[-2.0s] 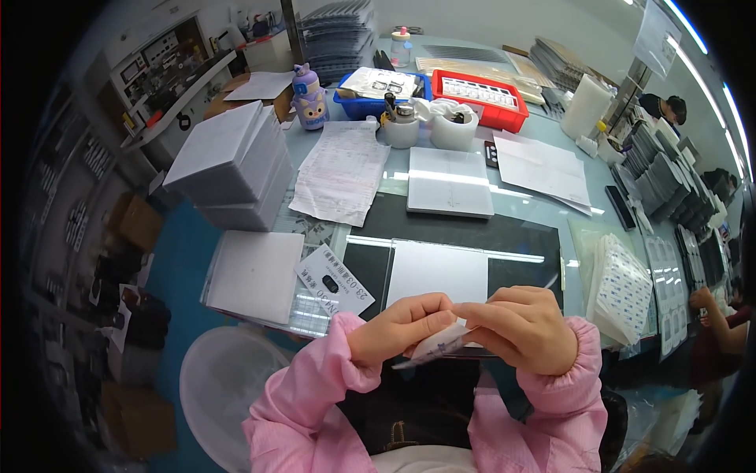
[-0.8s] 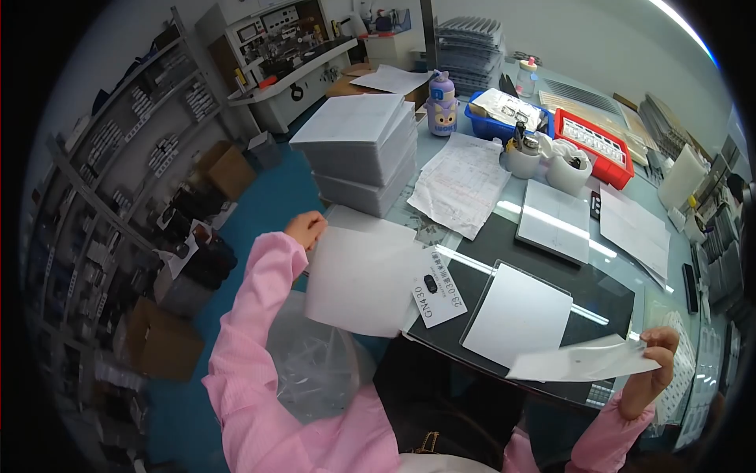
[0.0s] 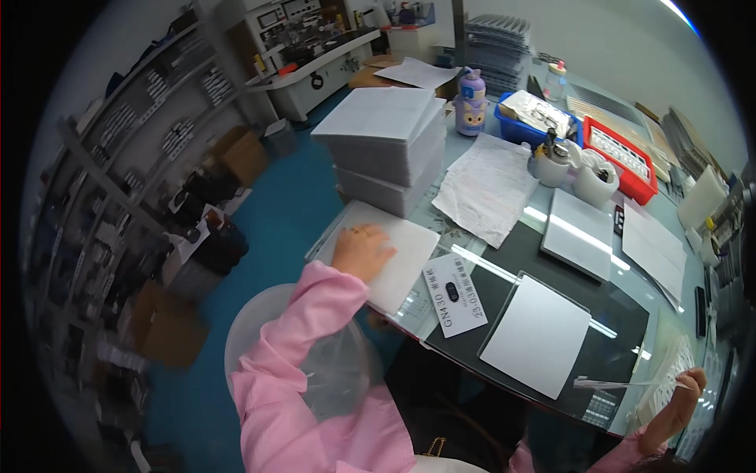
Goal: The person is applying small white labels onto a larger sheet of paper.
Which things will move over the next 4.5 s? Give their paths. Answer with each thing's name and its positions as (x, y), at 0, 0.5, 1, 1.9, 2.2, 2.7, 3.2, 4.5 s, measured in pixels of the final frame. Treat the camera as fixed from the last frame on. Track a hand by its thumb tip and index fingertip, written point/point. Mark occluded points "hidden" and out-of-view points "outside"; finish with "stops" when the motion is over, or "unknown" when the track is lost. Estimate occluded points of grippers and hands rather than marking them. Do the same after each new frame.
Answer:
3M-printed adhesive sheet: (626, 384) (608, 318) (572, 318) (550, 330) (546, 336) (564, 320) (562, 323) (544, 338)
left hand: (383, 249)/(378, 238) (469, 320)/(474, 253) (521, 345)/(516, 312) (465, 362)/(471, 354) (469, 370)/(477, 361) (475, 366)/(482, 348) (486, 365)/(495, 349) (464, 375)/(475, 369)
right hand: (679, 384)/(678, 382) (656, 352)/(672, 337) (614, 334)/(632, 312) (582, 349)/(603, 321) (579, 351)/(598, 323) (595, 341)/(613, 322) (592, 342)/(611, 323) (578, 353)/(597, 324)

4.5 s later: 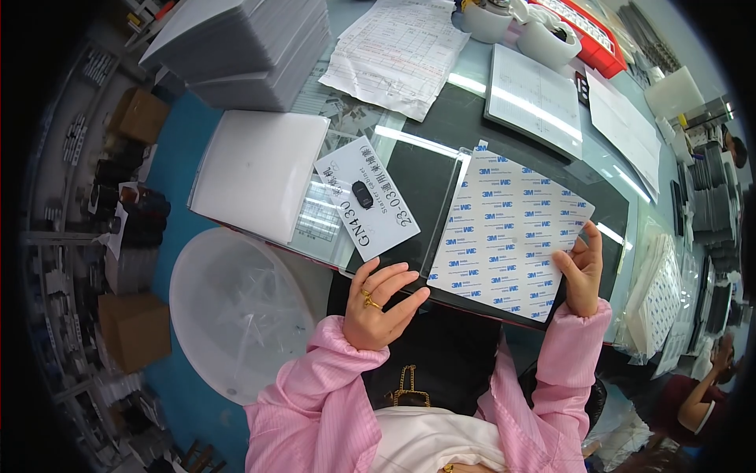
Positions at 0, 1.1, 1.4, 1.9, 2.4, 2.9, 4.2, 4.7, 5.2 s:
left hand: (413, 299)/(425, 293) (406, 298)/(422, 290) (405, 299)/(429, 289) (401, 299)/(427, 289) (401, 299)/(425, 289) (412, 304)/(440, 293) (448, 313)/(473, 304) (482, 329)/(500, 317) (489, 332)/(503, 317)

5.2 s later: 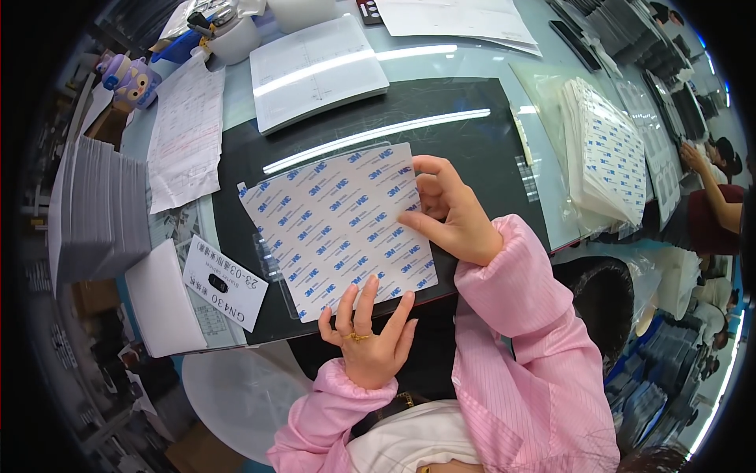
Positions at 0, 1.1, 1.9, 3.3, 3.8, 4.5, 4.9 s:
white GN430 scraper card: (223, 284) (223, 284) (318, 339) (312, 336) (313, 348) (341, 235) (358, 180)
left hand: (408, 320)/(409, 300) (367, 322)/(326, 283) (349, 351)/(358, 336) (347, 343)/(361, 326) (337, 357)/(350, 343) (360, 251)/(377, 234) (358, 198)/(380, 199)
right hand: (403, 220)/(404, 166) (428, 198)/(418, 156) (420, 190)/(412, 161) (421, 192)/(412, 165) (421, 193)/(409, 166) (421, 172)/(415, 150) (450, 137)/(464, 95)

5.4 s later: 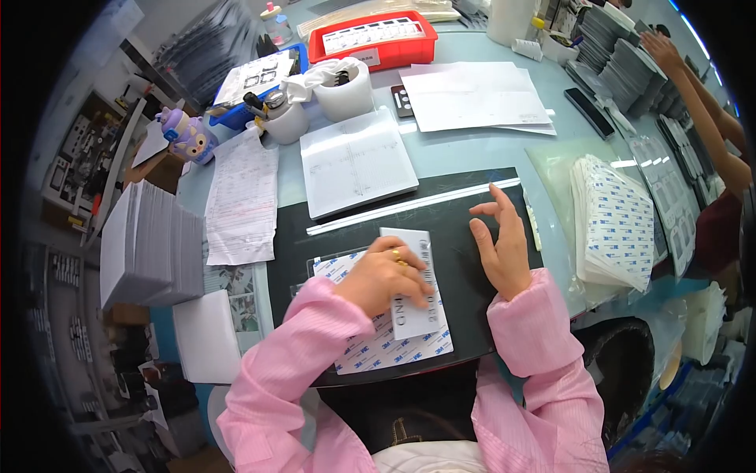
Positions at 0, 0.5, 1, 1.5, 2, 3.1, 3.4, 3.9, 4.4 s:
3M-printed adhesive sheet: (383, 310) (383, 310) (383, 310) (383, 310) (383, 310) (383, 310) (381, 304) (379, 319) (381, 327)
white GN430 scraper card: (410, 284) (387, 335) (392, 312) (297, 320) (367, 336) (265, 318) stops
left hand: (406, 301)/(421, 307) (392, 351)/(401, 354) (400, 316)/(404, 321) (306, 327)/(312, 330) (381, 342)/(381, 345) (390, 357)/(361, 306) (367, 340)/(312, 295) (339, 337)/(330, 315) (337, 335)/(330, 315)
right hand: (476, 222)/(492, 187) (475, 220)/(488, 188) (474, 223)/(486, 191) (487, 220)/(495, 191) (503, 208)/(509, 185) (425, 227)/(432, 226) (426, 232)/(431, 226) (433, 253)/(429, 268) (437, 270)/(435, 285)

